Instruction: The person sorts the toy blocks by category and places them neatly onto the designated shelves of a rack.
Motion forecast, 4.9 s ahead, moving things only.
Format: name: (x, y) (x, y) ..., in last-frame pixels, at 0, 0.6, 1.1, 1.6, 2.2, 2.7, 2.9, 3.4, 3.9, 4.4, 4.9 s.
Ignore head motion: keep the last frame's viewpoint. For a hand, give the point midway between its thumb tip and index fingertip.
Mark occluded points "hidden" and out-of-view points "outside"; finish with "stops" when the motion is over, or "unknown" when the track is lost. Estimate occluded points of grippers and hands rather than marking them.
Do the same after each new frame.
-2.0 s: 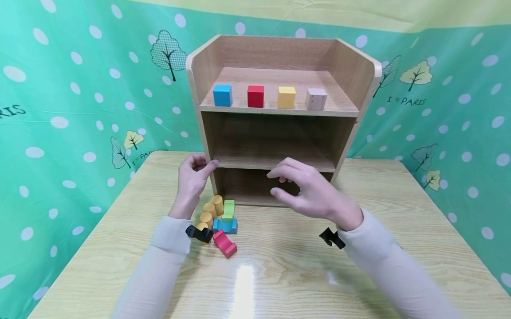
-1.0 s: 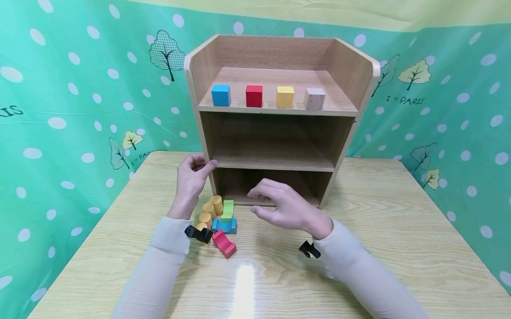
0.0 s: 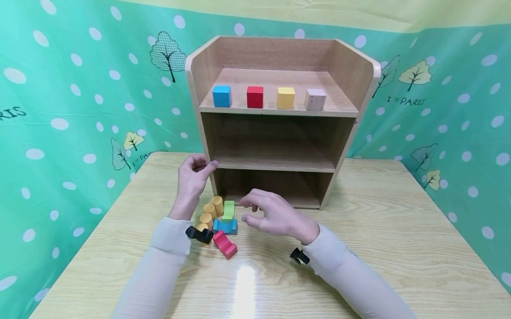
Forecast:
red arch block: (225, 245) (225, 245) (225, 245) (225, 245) (225, 245) (224, 244) (224, 244) (229, 243) (232, 243) (236, 243) (237, 243)
right hand: (237, 215) (233, 220) (229, 227) (225, 233) (221, 246) (224, 252) (226, 252) (232, 250) (232, 247) stops

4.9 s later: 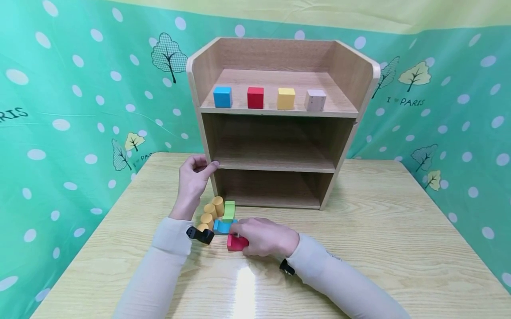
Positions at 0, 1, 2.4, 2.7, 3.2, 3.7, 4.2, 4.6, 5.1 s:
red arch block: (238, 243) (242, 233) (241, 179) (238, 171) (233, 159) (228, 158) stops
right hand: (235, 247) (237, 235) (234, 183) (232, 174) (226, 162) (222, 159) (222, 160) (229, 157) (238, 160)

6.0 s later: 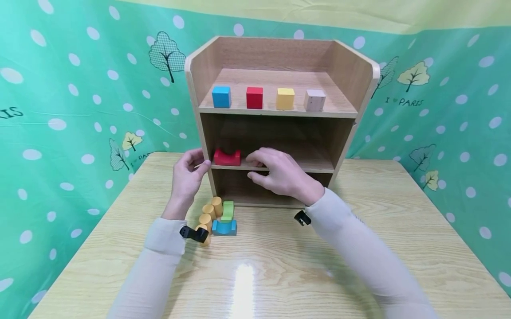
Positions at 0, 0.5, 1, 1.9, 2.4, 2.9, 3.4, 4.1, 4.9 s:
blue arch block: (225, 228) (225, 228) (225, 228) (225, 228) (225, 228) (224, 227) (227, 229) (233, 229) (237, 231)
right hand: (244, 170) (240, 184) (236, 197) (224, 218) (223, 226) (224, 228) (229, 229) (231, 232) (238, 233)

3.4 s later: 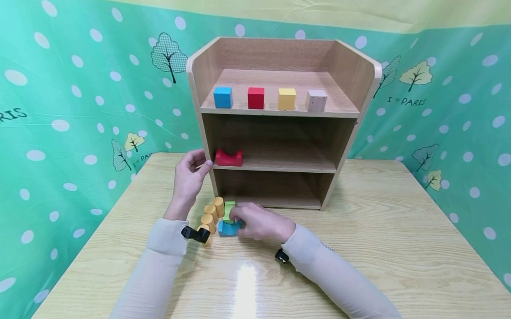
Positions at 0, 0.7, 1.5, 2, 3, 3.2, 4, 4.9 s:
blue arch block: (229, 229) (234, 229) (239, 231) (242, 230) (242, 225) (243, 224) (249, 213) (258, 194)
right hand: (230, 229) (233, 232) (239, 233) (239, 233) (237, 227) (238, 225) (243, 217) (254, 198)

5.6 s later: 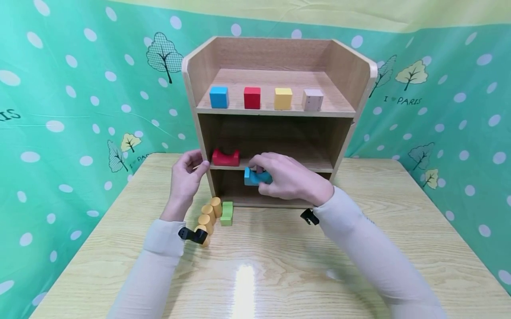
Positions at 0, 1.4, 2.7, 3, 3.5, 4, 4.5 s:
blue arch block: (257, 177) (259, 160) stops
right hand: (251, 180) (253, 160) (255, 158) (259, 157) (266, 160) (266, 169) (254, 183)

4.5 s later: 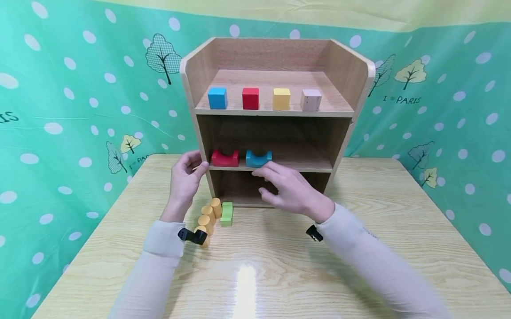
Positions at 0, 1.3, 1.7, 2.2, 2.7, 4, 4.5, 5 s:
green arch block: (227, 214) (227, 214) (227, 214) (226, 216) (226, 217) (228, 225) stops
right hand: (253, 183) (226, 213) (221, 214) (220, 216) (220, 217) (224, 225) (226, 227) (226, 229)

